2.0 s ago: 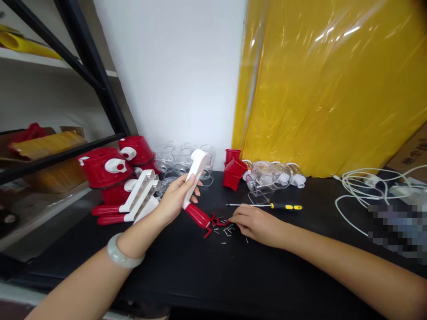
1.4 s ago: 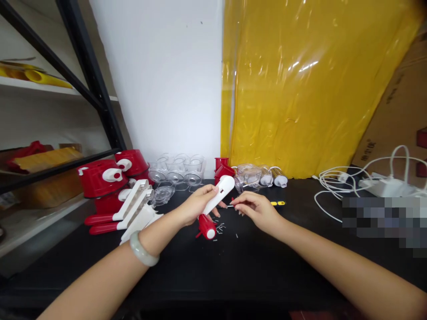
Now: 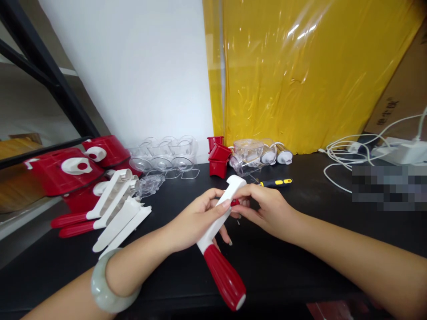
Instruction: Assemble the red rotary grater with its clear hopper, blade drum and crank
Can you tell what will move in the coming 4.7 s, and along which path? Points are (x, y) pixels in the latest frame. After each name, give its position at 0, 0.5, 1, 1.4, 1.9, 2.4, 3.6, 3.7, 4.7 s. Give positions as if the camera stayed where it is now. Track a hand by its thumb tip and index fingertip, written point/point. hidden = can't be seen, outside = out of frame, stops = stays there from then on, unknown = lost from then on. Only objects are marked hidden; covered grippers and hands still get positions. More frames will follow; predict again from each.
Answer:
white crank arm with red grip: (215, 224) (218, 228) (220, 218) (221, 206) (218, 205) (206, 186) (211, 188) (212, 187) (221, 194)
small red latch lever: (235, 203) (239, 208) (237, 192) (238, 188) (236, 188) (216, 173) (219, 175) (219, 175) (229, 181)
left hand: (235, 200)/(234, 203) (236, 205)/(238, 197) (226, 197)/(233, 190) (228, 208)/(240, 208) (224, 220)/(238, 199) (211, 200)/(209, 183) (212, 202)/(211, 186) (214, 202)/(211, 187) (224, 209)/(220, 194)
right hand: (235, 211)/(232, 205) (234, 214)/(240, 195) (241, 200)/(238, 199) (241, 195)/(241, 195) (243, 194)/(241, 193) (228, 214)/(228, 215) (228, 208)/(229, 211) (231, 194)/(232, 197) (227, 189)/(234, 192)

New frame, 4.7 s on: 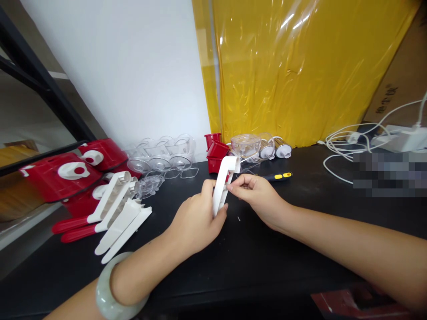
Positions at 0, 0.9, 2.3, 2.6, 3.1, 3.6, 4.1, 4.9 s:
white crank arm with red grip: (220, 192) (219, 193) (210, 185) (212, 186) (214, 186) (221, 192) (222, 192) (219, 189)
small red latch lever: (228, 179) (227, 179) (216, 172) (218, 173) (220, 174) (228, 179) (230, 180) (226, 178)
tiny metal spring: (227, 186) (225, 186) (240, 210) (240, 210) (229, 189) (229, 186) (228, 187) (250, 248)
left hand: (223, 206)/(219, 191) (225, 208)/(220, 193) (217, 200)/(211, 187) (216, 200)/(210, 187) (219, 203)/(214, 189) (225, 208)/(220, 193) (224, 208)/(221, 194) (220, 205)/(216, 192)
right hand: (225, 186)/(232, 190) (226, 188)/(230, 189) (234, 203)/(233, 203) (245, 211)/(243, 206) (232, 192)/(238, 195) (228, 186)/(237, 191) (226, 188)/(234, 192) (227, 193)/(229, 183)

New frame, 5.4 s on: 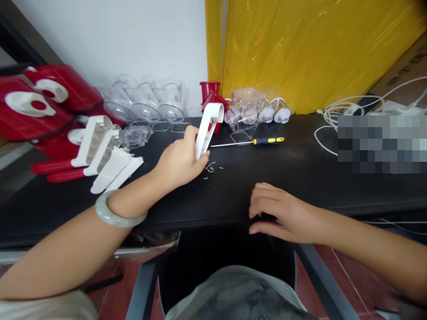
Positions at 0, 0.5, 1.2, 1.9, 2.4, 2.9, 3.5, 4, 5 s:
white crank arm with red grip: (206, 133) (208, 133) (206, 136) (202, 135) (202, 135) (194, 129) (203, 119) (213, 134) (217, 135)
small red latch lever: (211, 124) (214, 126) (212, 128) (208, 128) (208, 127) (196, 118) (207, 107) (219, 125) (223, 126)
tiny metal spring: hidden hidden hidden hidden hidden hidden (218, 117) (219, 133) (223, 134)
left hand: (207, 155)/(200, 139) (207, 158)/(204, 136) (207, 155)/(201, 140) (203, 153)/(198, 141) (204, 153)/(199, 141) (201, 146)/(193, 136) (210, 137)/(202, 128) (215, 149)/(209, 141) (220, 152)/(213, 143)
right hand: (257, 237)/(256, 229) (226, 268)/(222, 260) (225, 257)/(227, 257) (222, 251)/(228, 251) (220, 254)/(225, 255) (232, 260)/(228, 259) (221, 123)/(222, 123) (223, 136)/(225, 138) (220, 133)/(240, 122)

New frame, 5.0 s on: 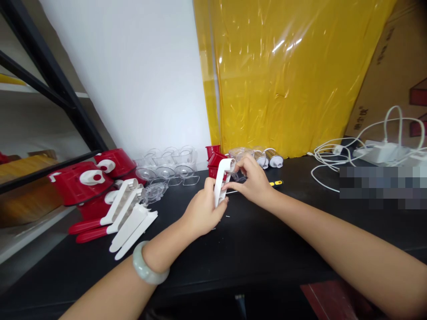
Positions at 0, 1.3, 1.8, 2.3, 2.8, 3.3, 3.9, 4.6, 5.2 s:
white crank arm with red grip: (221, 185) (215, 177) (189, 164) (192, 160) (201, 165) (184, 161) (211, 183) stops
small red latch lever: (225, 177) (218, 171) (189, 160) (196, 162) (203, 166) (186, 157) (213, 174) (219, 181) hidden
white crank cover plate: (137, 233) (137, 233) (137, 233) (154, 222) (170, 212) (185, 202) (222, 181) (225, 185) (226, 183)
left hand: (226, 199)/(219, 192) (221, 187)/(216, 180) (192, 167)/(190, 170) (192, 170)/(188, 170) (199, 176)/(194, 174) (186, 165)/(186, 167) (223, 193)/(218, 179) (222, 193)/(212, 176) (225, 195)/(217, 177)
right hand: (224, 183)/(237, 174) (230, 178)/(238, 156) (197, 222)/(195, 220) unknown

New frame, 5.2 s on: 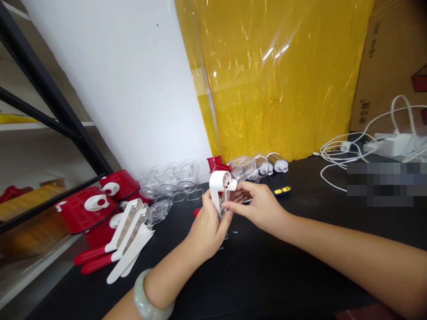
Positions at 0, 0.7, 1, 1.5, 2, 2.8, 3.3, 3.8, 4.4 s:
right hand: (223, 207)/(227, 200) (224, 210)/(226, 202) (224, 210)/(225, 201) (225, 207)/(226, 203) (230, 198)/(227, 192) (230, 199)/(228, 194) (232, 197)/(229, 194) (233, 196)/(231, 196) (228, 199)/(229, 193)

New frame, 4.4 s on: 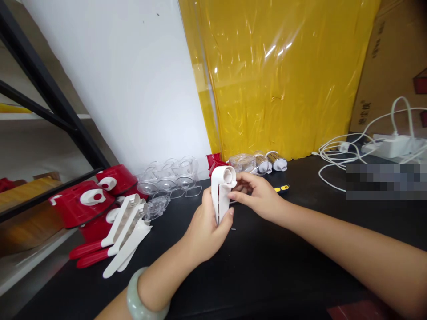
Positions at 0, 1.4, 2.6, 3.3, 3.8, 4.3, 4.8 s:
white crank arm with red grip: (218, 197) (223, 199) (223, 198) (222, 201) (198, 192) (190, 198) (198, 204)
white crank cover plate: (225, 201) (226, 199) (227, 197) (225, 201) (201, 193) (192, 200) (200, 207)
black and yellow screwdriver: (275, 190) (275, 190) (275, 190) (275, 190) (275, 190) (254, 189) (263, 191)
left hand: (230, 210)/(223, 190) (229, 207)/(229, 184) (229, 207)/(223, 214) (230, 209)/(225, 202) (201, 203)/(199, 196) (196, 206)/(196, 205) (205, 210)/(199, 210)
right hand: (227, 196)/(228, 190) (232, 192)/(235, 177) (229, 199)/(238, 174) (227, 196)/(226, 168) (267, 192)/(264, 188) (273, 192)/(270, 191) (280, 189)/(276, 187)

